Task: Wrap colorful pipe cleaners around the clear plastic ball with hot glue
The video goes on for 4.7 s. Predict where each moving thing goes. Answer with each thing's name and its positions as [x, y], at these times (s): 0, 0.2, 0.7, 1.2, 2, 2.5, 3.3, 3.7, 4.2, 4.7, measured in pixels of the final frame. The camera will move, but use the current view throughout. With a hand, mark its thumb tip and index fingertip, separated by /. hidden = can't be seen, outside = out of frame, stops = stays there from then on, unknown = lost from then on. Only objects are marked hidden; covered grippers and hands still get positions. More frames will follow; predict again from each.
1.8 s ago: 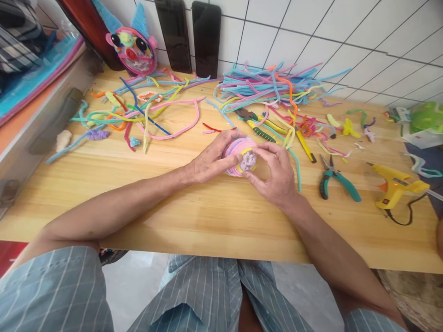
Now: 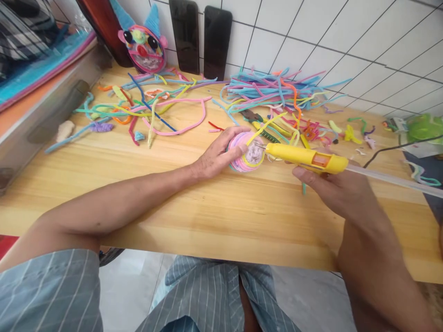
yellow hot glue gun: [308, 159] [308, 157] [302, 159] [301, 162] [301, 163] [302, 163] [306, 163] [298, 173] [292, 180] [285, 183]
yellow pipe cleaner: [262, 129] [261, 126] [255, 123] [254, 122] [255, 121] [255, 121] [246, 118] stops
left hand: [248, 149]/[251, 133] [249, 154]/[251, 134] [250, 158]/[255, 136] [251, 159]/[255, 137] [250, 159]/[255, 136] [249, 159]/[255, 136] [246, 147]/[248, 130] [246, 148]/[247, 130] [243, 149]/[246, 131] [243, 151]/[243, 131]
right hand: [292, 166]/[300, 176] [290, 164]/[293, 171] [287, 166]/[295, 175] [285, 169]/[288, 176] [284, 169]/[291, 177] [284, 168]/[294, 178] [290, 170]/[289, 172] [284, 177]/[284, 174] [284, 181]/[280, 175] [281, 183]/[273, 174]

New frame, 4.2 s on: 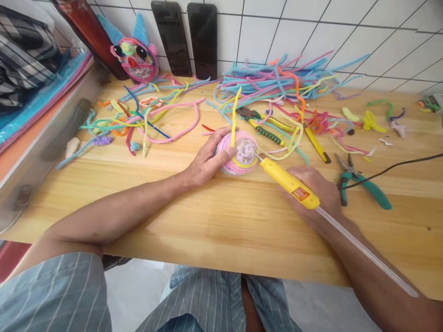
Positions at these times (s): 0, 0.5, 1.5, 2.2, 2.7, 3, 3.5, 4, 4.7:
yellow hot glue gun: [291, 184] [282, 187] stops
left hand: [234, 152]/[238, 131] [234, 155]/[236, 132] [236, 158]/[237, 132] [235, 160]/[238, 133] [235, 160]/[237, 134] [235, 161]/[237, 135] [236, 161]/[237, 135] stops

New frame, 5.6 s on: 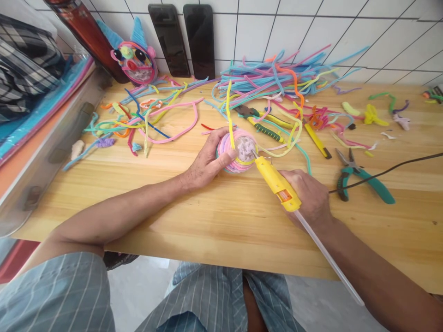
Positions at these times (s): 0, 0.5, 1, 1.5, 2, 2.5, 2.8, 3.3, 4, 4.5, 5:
yellow hot glue gun: [279, 184] [278, 184] [281, 182] [279, 185] [278, 184] [278, 185] [280, 180] [281, 185] [282, 185] [291, 181] [299, 173]
left hand: [235, 154]/[235, 131] [235, 156]/[236, 131] [238, 161]/[238, 134] [235, 156]/[235, 132] [237, 160]/[237, 133] [237, 161]/[237, 133] [239, 164]/[239, 135] [238, 162]/[238, 134] [239, 162]/[239, 134] [239, 162]/[238, 135] [239, 166]/[242, 135]
right hand: [280, 183]/[272, 175] [278, 183]/[273, 176] [279, 182]/[275, 173] [280, 183]/[273, 176] [281, 184]/[273, 176] [280, 184]/[272, 177] [279, 182]/[272, 172] [280, 185]/[272, 176] [279, 184]/[274, 176] [282, 181]/[280, 169] [277, 179]/[280, 181]

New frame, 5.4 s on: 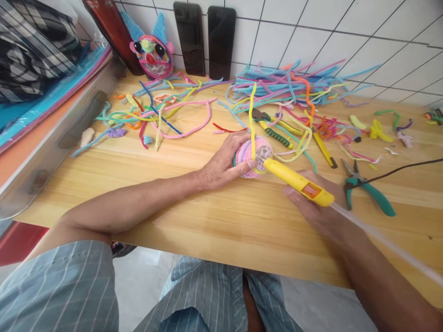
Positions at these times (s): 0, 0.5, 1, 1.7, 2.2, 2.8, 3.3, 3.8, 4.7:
ball wrapped in pink pipe cleaners: [252, 157] [255, 157] [256, 159] [256, 162] [257, 164] [258, 166] [258, 165] [257, 162] [256, 160]
yellow hot glue gun: [300, 183] [287, 196] [315, 170] [313, 154] [311, 148] [309, 143] [315, 141] [330, 171] [313, 182]
yellow pipe cleaner: [251, 120] [251, 121] [253, 121] [258, 123] [261, 122] [267, 123] [265, 121] [257, 121] [256, 121]
left hand: [252, 168]/[258, 138] [253, 169]/[260, 137] [252, 172]/[260, 140] [253, 178]/[263, 146] [254, 180]/[265, 147] [256, 183]/[269, 150] [255, 181]/[266, 149] [253, 176]/[263, 144] [252, 175]/[262, 142]
right hand: [285, 186]/[285, 185] [287, 192]/[276, 186] [296, 180]/[293, 184] [302, 155]/[310, 183] unknown

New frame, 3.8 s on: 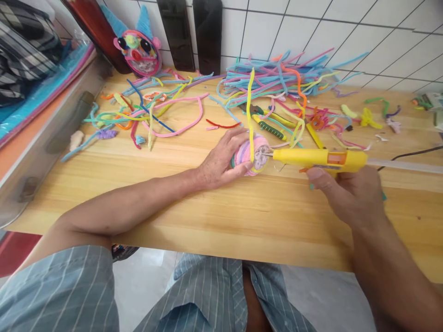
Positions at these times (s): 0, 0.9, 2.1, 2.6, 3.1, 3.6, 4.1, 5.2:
yellow hot glue gun: [322, 160] [306, 171] [310, 173] [306, 172] [306, 175] [308, 175] [349, 162] [414, 169]
right hand: [308, 170]/[308, 175] [293, 177]/[294, 179] [294, 178]/[294, 176] [294, 178]/[296, 179] [293, 180]/[292, 177] [291, 181]/[292, 178] [324, 167]/[325, 176] [345, 169]/[342, 163]

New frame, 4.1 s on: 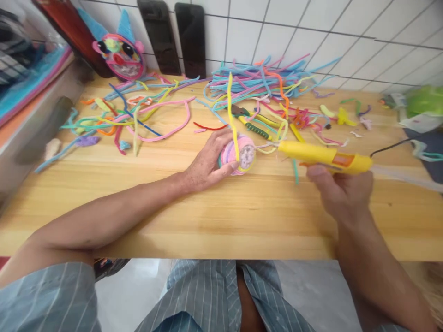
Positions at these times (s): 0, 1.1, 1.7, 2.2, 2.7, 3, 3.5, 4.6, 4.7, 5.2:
yellow hot glue gun: [327, 158] [380, 161] stops
yellow pipe cleaner: [230, 116] [235, 116] [240, 117] [260, 120] [266, 118] [269, 117] [267, 120] [265, 122] [266, 122] [270, 125]
right hand: [305, 164]/[307, 172] [324, 164]/[322, 158] [237, 142]/[228, 128] [243, 153]/[248, 139] [242, 153]/[249, 140] [243, 153]/[249, 141] [244, 153]/[250, 141] [244, 149]/[249, 143] [244, 149]/[249, 143] [246, 150]/[252, 146]

